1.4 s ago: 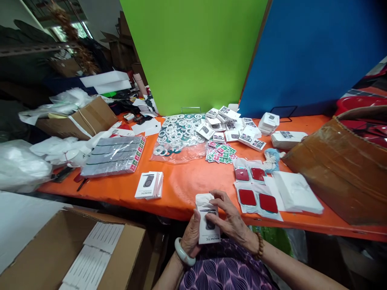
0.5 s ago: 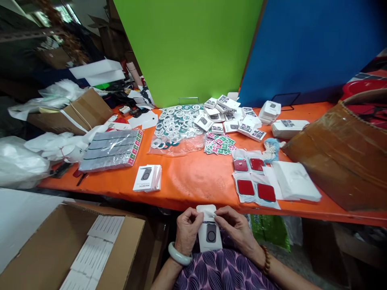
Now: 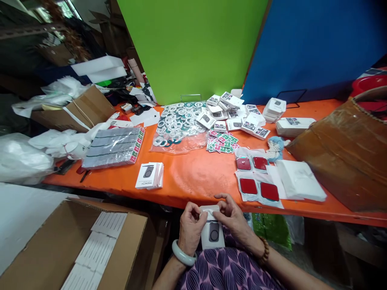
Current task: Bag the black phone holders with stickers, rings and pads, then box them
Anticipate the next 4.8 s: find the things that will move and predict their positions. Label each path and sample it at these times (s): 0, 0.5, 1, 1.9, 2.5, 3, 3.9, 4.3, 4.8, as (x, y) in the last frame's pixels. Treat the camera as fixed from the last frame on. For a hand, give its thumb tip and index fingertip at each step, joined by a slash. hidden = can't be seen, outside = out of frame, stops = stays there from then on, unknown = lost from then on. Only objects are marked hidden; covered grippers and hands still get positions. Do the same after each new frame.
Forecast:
white phone holder box: (212, 231) (211, 234) (211, 234) (196, 180) (179, 174) stops
white phone holder box: (253, 123) (253, 123) (253, 123) (253, 123) (253, 119) (214, 159) (206, 200) (210, 201) (211, 207)
bagged holder with red pad: (243, 163) (243, 163) (243, 163) (243, 163) (243, 163) (243, 163) (241, 158) (238, 159) (212, 178)
left hand: (206, 212)/(200, 216) (207, 221)/(205, 219) (207, 215)/(204, 217) (200, 185)/(194, 168) (183, 177)/(177, 167) (205, 171)/(204, 167) (207, 189)/(212, 194) (209, 189)/(218, 198) (210, 200)/(222, 205)
right hand: (213, 211)/(214, 201) (213, 220)/(210, 224) (210, 214)/(213, 218) (211, 164)/(209, 160) (244, 124)/(243, 119) (223, 162)/(226, 163) (241, 143)/(246, 148) (238, 152)/(237, 144) (215, 170)/(211, 163)

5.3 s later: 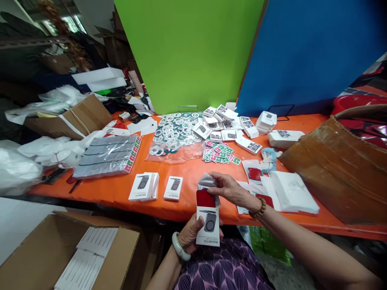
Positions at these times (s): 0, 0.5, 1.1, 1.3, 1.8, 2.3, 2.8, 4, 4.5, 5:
white phone holder box: (208, 226) (209, 225) (212, 243) (213, 244) (212, 245) (213, 245) (212, 247) (207, 226) (174, 184) (172, 187)
white phone holder box: (249, 145) (249, 145) (249, 145) (249, 145) (249, 145) (249, 145) (249, 145) (249, 145) (243, 141) (208, 184)
left hand: (202, 217)/(220, 222) (208, 221)/(218, 220) (211, 238)/(223, 228) (209, 232)/(208, 222) (204, 227)/(205, 232) (208, 228)/(206, 233) (209, 235)/(204, 234) (209, 225)/(203, 208) (176, 186)/(172, 175) (203, 187)/(201, 182)
right hand: (205, 190)/(203, 184) (207, 192)/(207, 188) (212, 232)/(215, 232) (210, 230)/(214, 237) (215, 227)/(219, 218) (213, 229)/(219, 234) (215, 233)/(212, 236) (207, 215)/(208, 214) (242, 146)/(246, 138) unknown

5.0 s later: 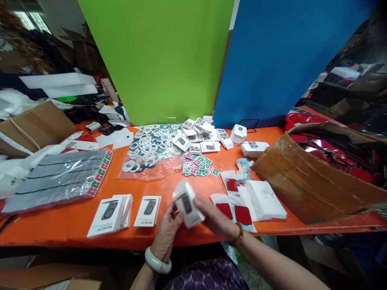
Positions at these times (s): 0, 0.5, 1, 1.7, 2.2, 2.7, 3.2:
white phone holder box: (189, 205) (180, 246) (184, 252) (193, 269) (190, 266) (194, 280) (193, 278)
bagged holder with red pad: (223, 209) (224, 211) (218, 207) (193, 225) (188, 233) (189, 248) hidden
left hand: (182, 210)/(181, 202) (187, 239)/(184, 230) (192, 245)/(192, 239) (202, 267)/(205, 254) (197, 262)/(202, 253) (199, 289)/(202, 263) (188, 271)/(186, 255)

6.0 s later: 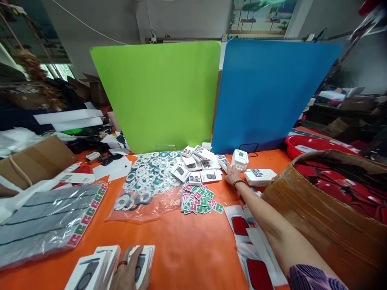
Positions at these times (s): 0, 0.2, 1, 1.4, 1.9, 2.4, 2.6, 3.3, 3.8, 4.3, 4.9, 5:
white phone holder box: hidden (141, 267) (137, 276) stops
white phone holder box: (225, 164) (225, 163) outside outside outside outside outside outside outside outside outside outside
bagged holder with red pad: (259, 274) (259, 274) (259, 274) (260, 272) (243, 269) (224, 284) outside outside hidden hidden hidden hidden
right hand: (228, 174)/(227, 165) (231, 171)/(228, 166) (248, 287)/(239, 272) (250, 251)/(252, 256) (236, 252)/(240, 249) (223, 283)/(210, 260) outside/(194, 283) outside outside outside outside outside

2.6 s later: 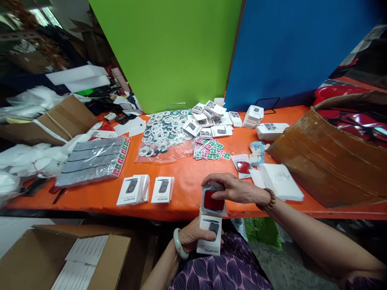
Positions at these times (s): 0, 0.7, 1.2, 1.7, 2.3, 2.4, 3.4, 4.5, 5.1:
white phone holder box: (210, 234) (208, 240) (209, 243) (208, 241) (208, 245) (208, 247) (205, 247) (162, 185) (161, 189)
white phone holder box: (192, 127) (192, 127) (192, 127) (192, 127) (192, 127) (192, 127) (192, 127) (188, 128) (191, 196)
bagged holder with red pad: (213, 200) (207, 218) hidden hidden hidden hidden hidden hidden hidden
left hand: (217, 239)/(223, 231) (213, 249)/(220, 235) (208, 239)/(197, 222) (205, 233)/(204, 225) (205, 227)/(201, 225) (205, 230)/(202, 231) (204, 235)/(200, 234) (168, 183)/(160, 172) (188, 184)/(195, 184)
right hand: (213, 197)/(203, 187) (208, 220)/(208, 215) (210, 239)/(207, 229) (213, 230)/(212, 227) (208, 226)/(209, 229) (209, 230)/(209, 235) (206, 232)/(206, 234) (190, 133)/(192, 124) (213, 185)/(209, 175)

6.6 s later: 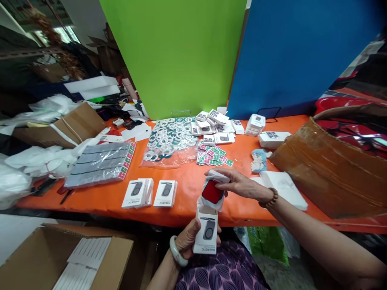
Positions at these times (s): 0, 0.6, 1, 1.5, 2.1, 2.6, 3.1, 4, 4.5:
white phone holder box: (207, 232) (206, 234) (205, 234) (208, 249) (208, 251) (209, 247) (208, 250) (204, 254) (202, 257)
bagged holder with red pad: (212, 192) (208, 203) (205, 205) (208, 221) (206, 233) hidden hidden hidden hidden
left hand: (198, 218)/(219, 230) (194, 215)/(219, 224) (191, 218)/(218, 218) (197, 242)/(221, 238) (201, 244)/(221, 233) (207, 235)/(202, 226) (204, 230)/(202, 238) (204, 238)/(199, 236) (202, 236)/(200, 240)
right hand: (215, 187)/(205, 176) (208, 198)/(199, 189) (206, 202)/(207, 199) (210, 219)/(210, 216) (208, 241)/(209, 239) (208, 223)/(211, 227) (214, 234)/(213, 241) (208, 237)/(209, 241) (207, 235)/(208, 241)

